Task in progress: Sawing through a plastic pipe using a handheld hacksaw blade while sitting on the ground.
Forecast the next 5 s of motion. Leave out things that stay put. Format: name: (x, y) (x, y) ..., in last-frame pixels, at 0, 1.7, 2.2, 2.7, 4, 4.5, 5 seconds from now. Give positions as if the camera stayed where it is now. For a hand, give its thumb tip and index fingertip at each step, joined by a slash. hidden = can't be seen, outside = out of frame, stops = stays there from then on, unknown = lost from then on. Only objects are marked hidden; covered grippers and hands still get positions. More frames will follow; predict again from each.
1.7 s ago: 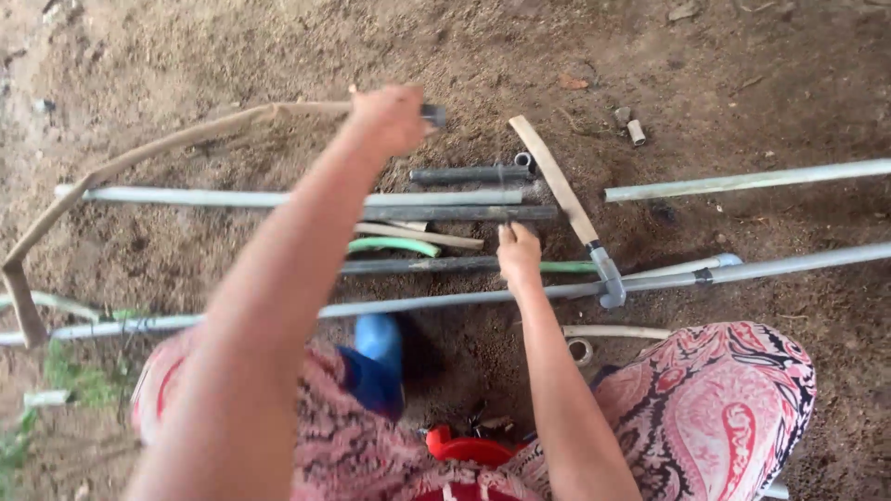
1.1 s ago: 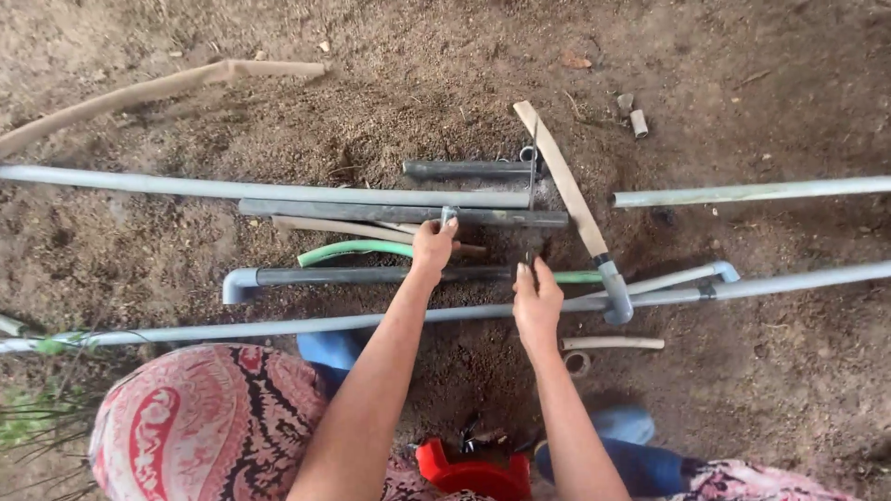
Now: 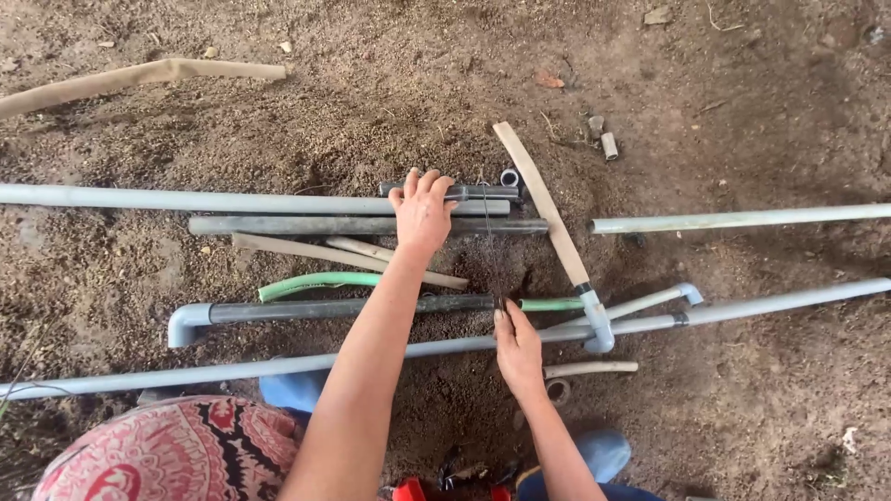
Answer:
hacksaw blade: (489, 237) hidden hidden (269, 315) (476, 228) (473, 216) (469, 200)

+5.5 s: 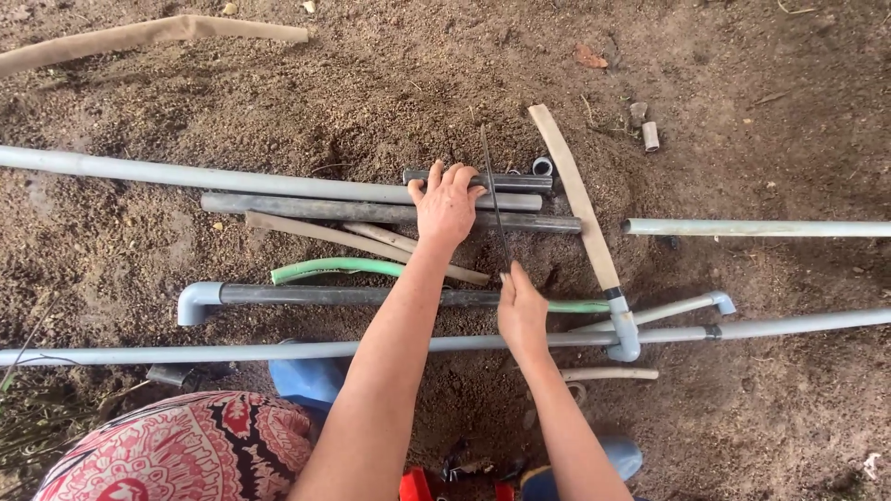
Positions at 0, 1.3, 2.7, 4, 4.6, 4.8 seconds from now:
hacksaw blade: (494, 198) (493, 200) (492, 183) (492, 195) (487, 179) (489, 190)

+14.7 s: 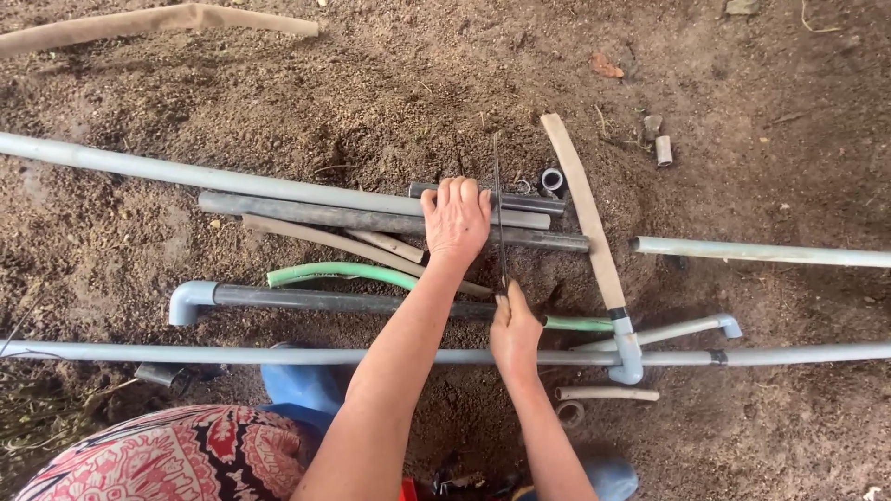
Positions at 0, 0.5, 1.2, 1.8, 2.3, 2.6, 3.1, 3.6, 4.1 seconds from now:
hacksaw blade: (500, 209) (496, 190) (500, 209) (497, 184) (495, 185) (497, 206) (497, 208) (498, 206) (499, 199)
right hand: (503, 300)/(508, 279) (504, 280)/(511, 262) (504, 305)/(512, 284) (503, 272)/(509, 250) (500, 274)/(507, 251) (499, 303)/(508, 281) (502, 303)/(509, 279) (506, 295)/(515, 275) (507, 287)/(514, 267)

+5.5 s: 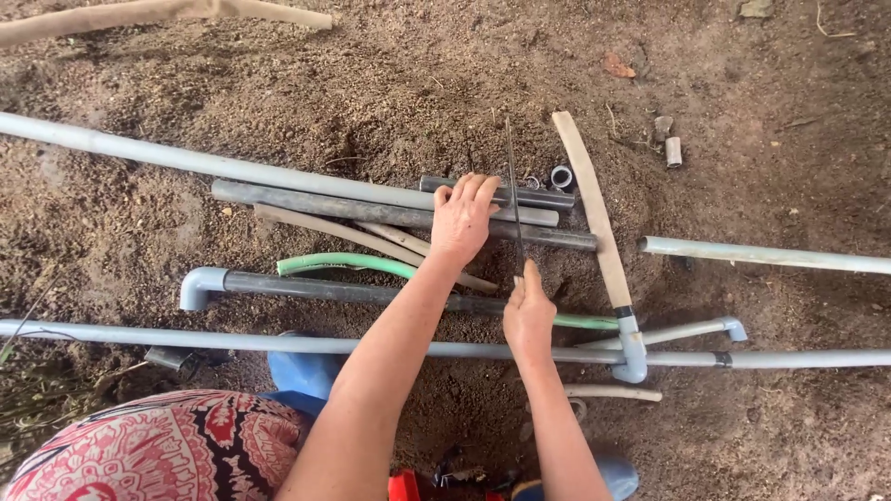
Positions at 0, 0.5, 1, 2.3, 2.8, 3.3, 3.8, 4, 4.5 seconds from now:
hacksaw blade: (514, 191) (516, 195) (532, 205) (515, 197) (513, 200) (508, 200) (507, 200) (505, 201) (506, 191)
left hand: (498, 206)/(495, 179) (491, 207)/(484, 191) (484, 220)/(475, 196) (494, 181)/(484, 182) stops
right hand: (520, 281)/(529, 257) (520, 288)/(527, 263) (532, 300)/(538, 282) (525, 291)/(532, 274) (515, 289)/(523, 272) (509, 291)/(520, 273) (509, 289)/(520, 270) (507, 292)/(518, 274) (508, 278)/(517, 258)

